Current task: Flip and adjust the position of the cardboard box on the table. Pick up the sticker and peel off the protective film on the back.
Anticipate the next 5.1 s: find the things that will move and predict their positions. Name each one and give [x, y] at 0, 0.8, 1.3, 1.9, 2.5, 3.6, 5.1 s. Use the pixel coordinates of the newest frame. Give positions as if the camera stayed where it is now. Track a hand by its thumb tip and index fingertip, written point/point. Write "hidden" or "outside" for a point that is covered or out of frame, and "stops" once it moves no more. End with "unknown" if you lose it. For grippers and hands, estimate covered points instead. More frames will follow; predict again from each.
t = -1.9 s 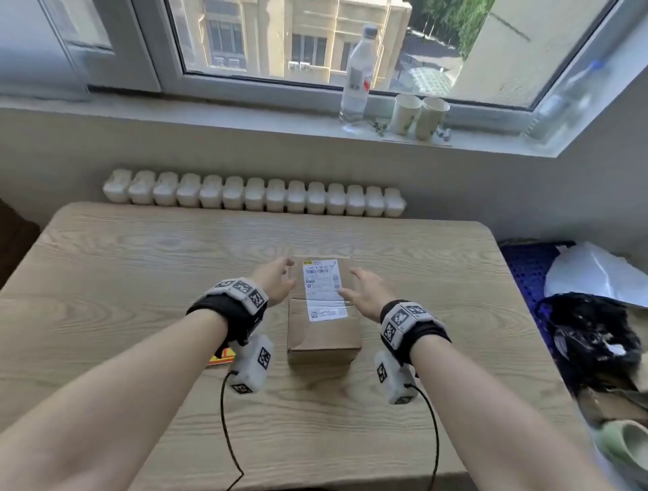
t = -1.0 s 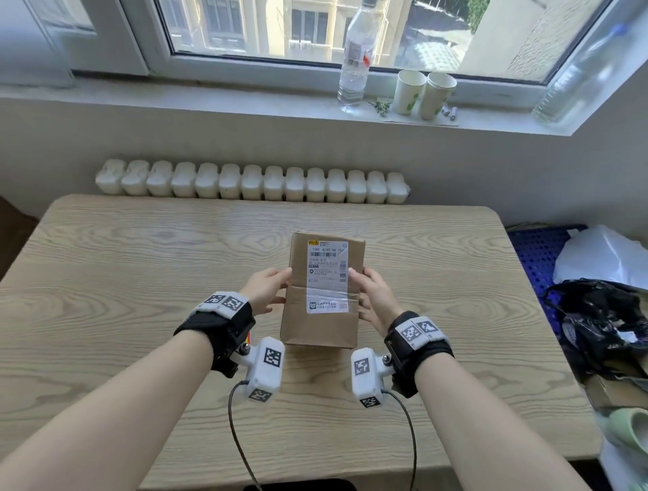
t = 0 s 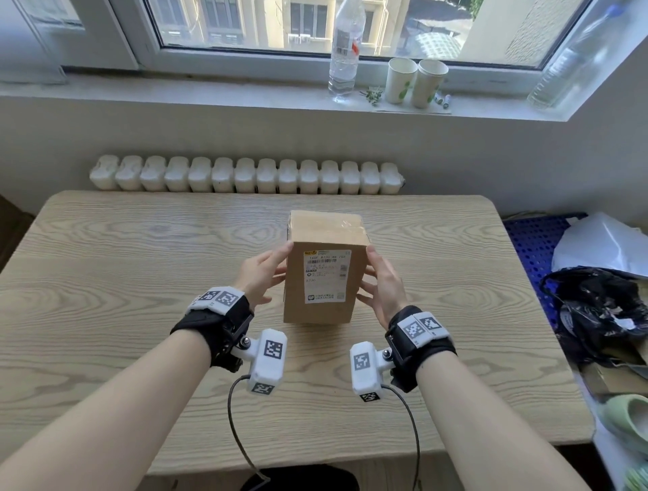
brown cardboard box: [324, 267] [329, 259] [336, 256] stops
red and yellow fragile sticker: [167, 318] [167, 318] [167, 318] [144, 320] [171, 312] [162, 313] [50, 355]
left hand: [295, 242]/[295, 253] [291, 253]/[285, 237] [198, 279]/[205, 255] [173, 340]/[186, 316] [186, 353]/[201, 327] [185, 343]/[191, 319] [195, 287]/[199, 295]
right hand: [365, 245]/[354, 254] [360, 253]/[368, 233] [262, 269]/[262, 236] [211, 329]/[220, 303] [225, 324]/[253, 303] [235, 314]/[241, 312] [198, 294]/[200, 287]

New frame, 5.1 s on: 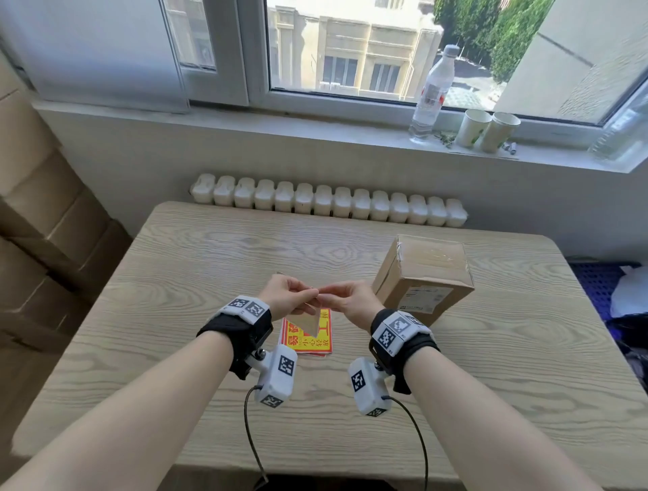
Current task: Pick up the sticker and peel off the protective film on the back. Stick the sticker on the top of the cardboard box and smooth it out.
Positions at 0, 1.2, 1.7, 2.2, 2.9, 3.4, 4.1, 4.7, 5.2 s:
red and yellow fragile sticker: [306, 317] [299, 326] [304, 331] [312, 326] [314, 326] [322, 309] [321, 303] [333, 291] [337, 269]
left hand: [318, 290]/[320, 298] [314, 297]/[319, 303] [320, 299]/[322, 306] [324, 297]/[323, 309] [326, 298]/[325, 304] [325, 292]/[319, 304] [282, 317]/[284, 319] [267, 343]/[275, 347] [270, 328]/[270, 324]
right hand: [318, 297]/[314, 292] [318, 292]/[312, 294] [318, 295]/[314, 299] [323, 298]/[317, 298] [325, 296]/[321, 299] [326, 293]/[323, 294] [347, 289]/[344, 294] [361, 271]/[358, 274] [351, 266]/[350, 268]

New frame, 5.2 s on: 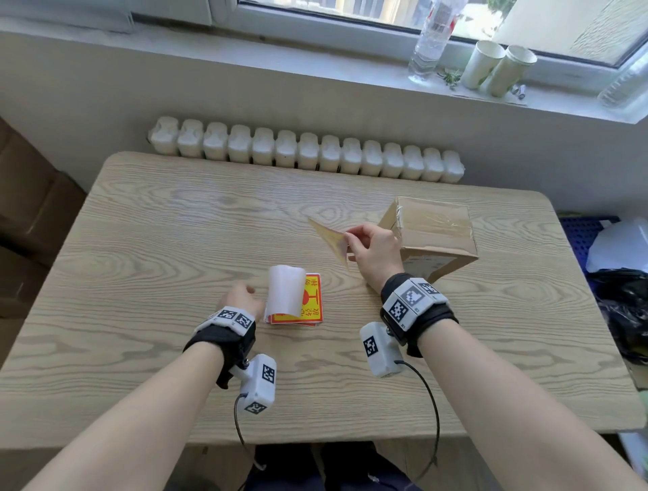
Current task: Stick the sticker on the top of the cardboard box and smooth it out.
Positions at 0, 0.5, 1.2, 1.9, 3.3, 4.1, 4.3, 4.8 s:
red and yellow fragile sticker: [330, 239] [303, 221] [384, 183] [441, 219] [436, 226] stops
left hand: [256, 301]/[255, 295] [305, 221]/[302, 230] [353, 185]/[353, 183] [420, 212]/[411, 216] [421, 209]/[408, 191] [449, 241]/[422, 203] [447, 251]/[419, 210] [443, 245]/[419, 208]
right hand: [346, 235]/[344, 236] [314, 238]/[311, 235] [410, 186]/[413, 187] [460, 217]/[462, 230] [459, 213]/[461, 201] [437, 227]/[435, 199] [437, 243]/[433, 208] [437, 238]/[431, 207]

